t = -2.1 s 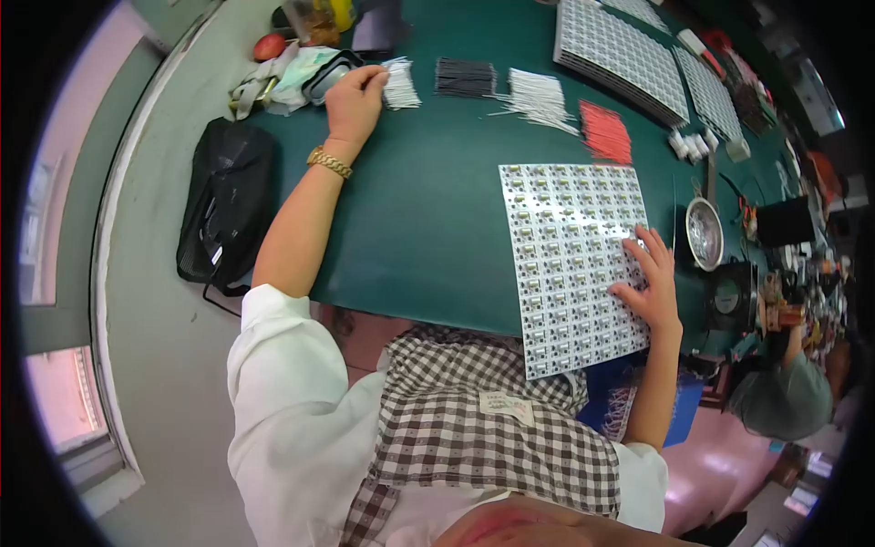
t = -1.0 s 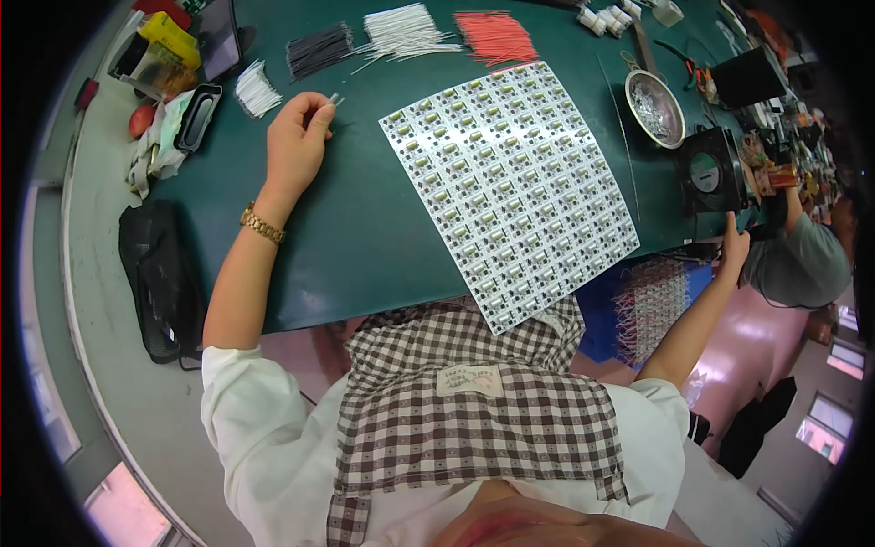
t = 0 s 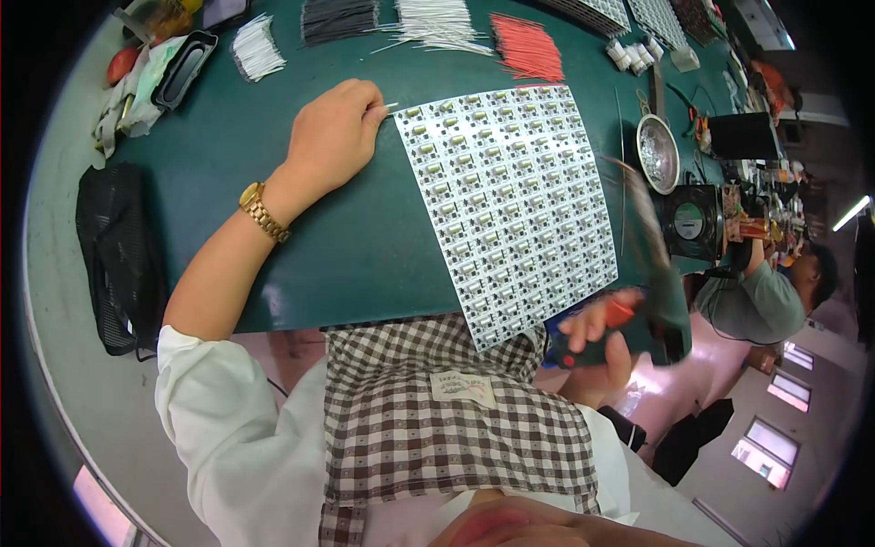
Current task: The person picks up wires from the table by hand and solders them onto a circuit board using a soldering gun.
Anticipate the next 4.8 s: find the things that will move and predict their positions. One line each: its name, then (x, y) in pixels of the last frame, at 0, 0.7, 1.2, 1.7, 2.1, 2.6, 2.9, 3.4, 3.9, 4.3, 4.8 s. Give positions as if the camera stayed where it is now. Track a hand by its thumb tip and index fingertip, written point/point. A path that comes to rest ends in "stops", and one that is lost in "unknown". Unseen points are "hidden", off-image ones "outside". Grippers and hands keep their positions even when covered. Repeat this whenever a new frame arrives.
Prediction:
green soldering gun: (660, 298) hidden (722, 131) (541, 159) (520, 182) (512, 176) (510, 183) (523, 179) (552, 177) (559, 181) (519, 183)
left hand: (379, 108)/(369, 108) (381, 115)/(373, 113) (386, 108)/(376, 109) (383, 111)/(376, 112) (384, 113)/(375, 114) (385, 114)/(376, 117) (386, 116)/(374, 120) (388, 116)/(377, 118) (387, 115)/(377, 116) (372, 109)/(368, 102) (386, 122)/(378, 124)

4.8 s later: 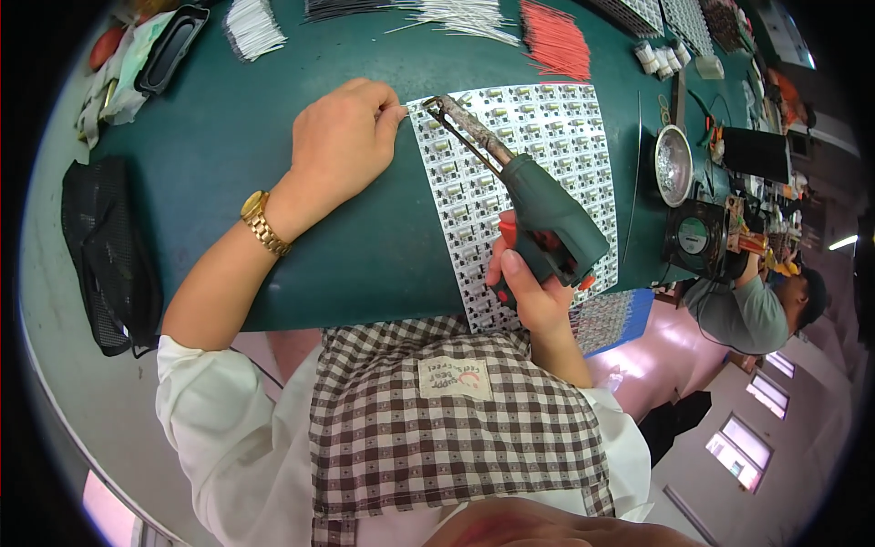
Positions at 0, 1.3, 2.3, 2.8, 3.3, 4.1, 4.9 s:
green soldering gun: (535, 194) (520, 202) (567, 213) (541, 213) (522, 206) (560, 211) (543, 223)
small bunch of white wires: (407, 108) (413, 108) (396, 95) (412, 124) stops
left hand: (395, 111)/(387, 112) (402, 106)/(393, 109) (392, 95)/(379, 101) (406, 115)/(391, 118) (403, 115)/(387, 120) (398, 115)/(383, 119) (409, 125)/(394, 125)
right hand: (500, 258)/(504, 221) (487, 259)/(487, 254) (517, 262)/(527, 219) (500, 273)/(503, 251) (497, 268)/(496, 241) (513, 272)/(522, 229) (506, 281)/(506, 254)

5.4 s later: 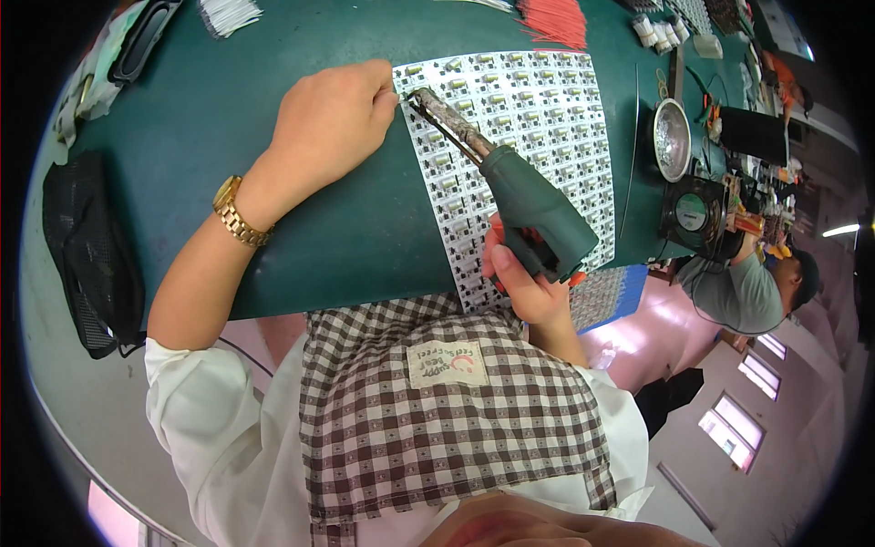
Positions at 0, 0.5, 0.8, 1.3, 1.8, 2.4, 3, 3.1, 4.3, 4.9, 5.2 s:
green soldering gun: (520, 187) (512, 188) (567, 191) (551, 207) (530, 206) (516, 211) (508, 208) (508, 208) (579, 229) (567, 234) (581, 220)
small bunch of white wires: (399, 97) (398, 97) (399, 97) (373, 90) (402, 116) (402, 115) (402, 114) (402, 114) (388, 71) stops
left hand: (390, 94)/(373, 96) (388, 91)/(372, 94) (390, 90)/(374, 94) (337, 68)/(317, 72) (392, 117)/(374, 118) (391, 113)/(375, 116) (391, 112)/(373, 114) (390, 113)/(373, 114) (316, 34)/(302, 33) (253, 4)/(250, 1) outside
right hand: (491, 252)/(491, 219) (480, 255)/(484, 244) (515, 253)/(515, 214) (506, 266)/(506, 213) (493, 275)/(491, 258) (487, 270)/(487, 262) (483, 268)/(485, 233) (483, 268)/(485, 234) (525, 275)/(533, 229) (523, 283)/(526, 240) (539, 271)/(536, 228)

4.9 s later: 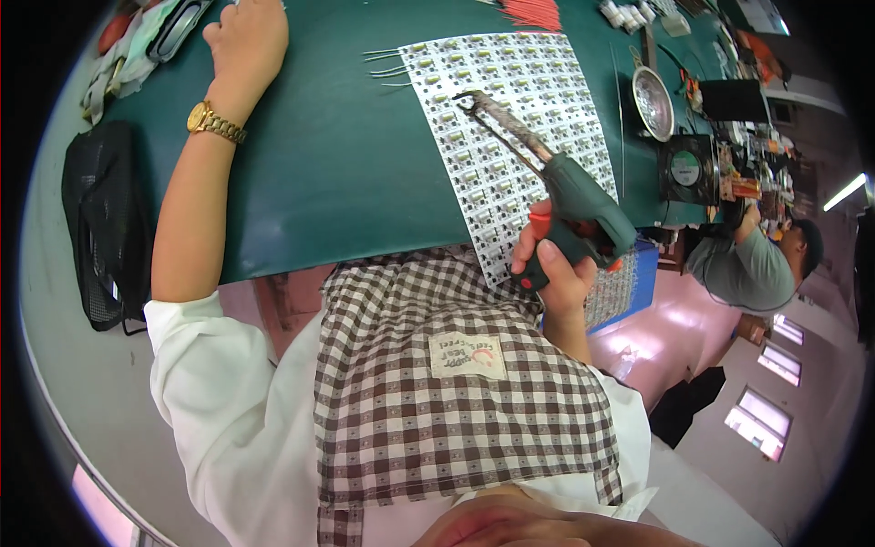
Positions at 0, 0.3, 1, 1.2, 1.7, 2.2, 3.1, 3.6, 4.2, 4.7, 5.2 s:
green soldering gun: (576, 190) (586, 171) (548, 164) (532, 176) (533, 182) (536, 179) (546, 160) (558, 165) (551, 159) (545, 160) (596, 165)
small bunch of white wires: hidden outside (401, 89) (397, 90) (400, 91) (403, 89) (409, 84) stops
left hand: (264, 7)/(261, 6) outside (408, 88)/(399, 86) (406, 89)/(395, 92) (406, 88)/(397, 91) (408, 86)/(397, 86) (414, 84)/(400, 85) (417, 82)/(402, 80) stops
right hand: (539, 245)/(537, 204) (554, 226)/(544, 189) (523, 226)/(518, 183) (509, 240)/(511, 196) (511, 251)/(510, 231) (514, 242)/(510, 227) (522, 226)/(522, 187) (516, 238)/(513, 214) (515, 231)/(519, 206) (512, 238)/(515, 212) (554, 225)/(550, 183)

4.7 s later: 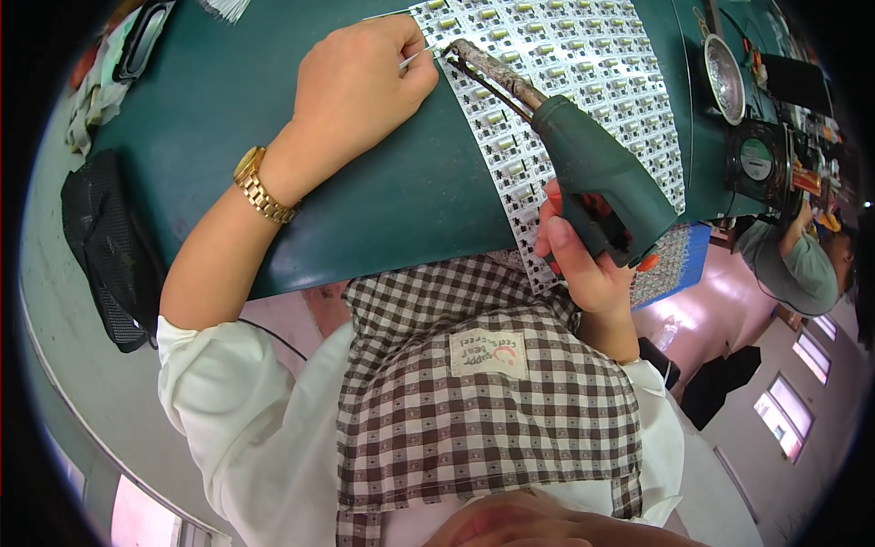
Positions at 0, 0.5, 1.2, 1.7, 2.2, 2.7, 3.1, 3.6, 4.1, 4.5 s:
green soldering gun: (578, 145) (637, 164) (629, 171) (608, 167) (584, 157) (579, 168) (579, 168) (586, 179) (619, 177) (604, 165)
small bunch of white wires: (416, 57) (416, 55) (418, 38) (427, 68) (425, 70) (424, 74) (425, 75) (433, 76) stops
left hand: (422, 55)/(403, 55) (422, 54)/(405, 53) (414, 36)/(405, 32) (435, 67)/(419, 64) (433, 67)/(416, 65) (431, 71)/(417, 72) (432, 72)/(414, 70) (433, 73)/(416, 71) stops
right hand: (537, 232)/(541, 205) (582, 234)/(582, 177) (582, 242)/(583, 190) (565, 243)/(566, 192) (560, 236)/(562, 200) (543, 251)/(550, 236) (542, 254)/(553, 230) (549, 249)/(551, 234) (565, 243)/(566, 219) (561, 241)/(562, 221)

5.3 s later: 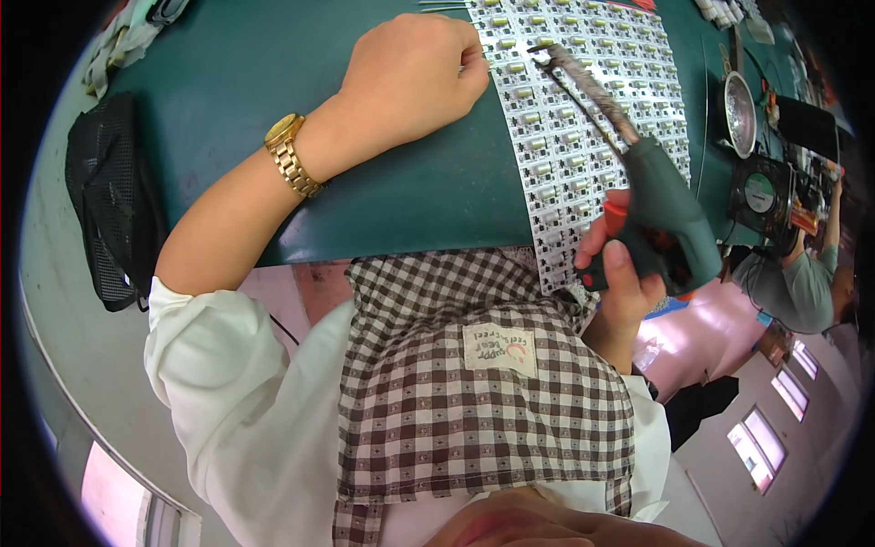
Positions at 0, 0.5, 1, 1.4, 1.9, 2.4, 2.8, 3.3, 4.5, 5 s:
green soldering gun: (656, 185) (700, 222) (641, 171) (612, 185) (592, 187) (587, 185) (671, 227) (624, 223) (575, 207) (663, 234)
small bunch of white wires: (479, 64) (440, 39) (486, 60) (496, 72) (487, 74) (487, 72) (484, 74) (473, 96) hidden (473, 101)
left hand: (474, 64)/(457, 61) (425, 25)/(405, 20) (477, 57)/(459, 53) (484, 63)/(465, 58) (476, 67)/(456, 64) (475, 68)/(458, 66) (474, 70)/(457, 69) (479, 98)/(461, 90) unknown
right hand: (604, 245)/(609, 191) (643, 277)/(651, 210) (597, 239)/(597, 186) (566, 256)/(573, 233) (566, 254)/(570, 219) (547, 259)/(549, 247) (615, 277)/(620, 221) (572, 280)/(579, 226) (543, 274)/(546, 263) (607, 287)/(614, 232)

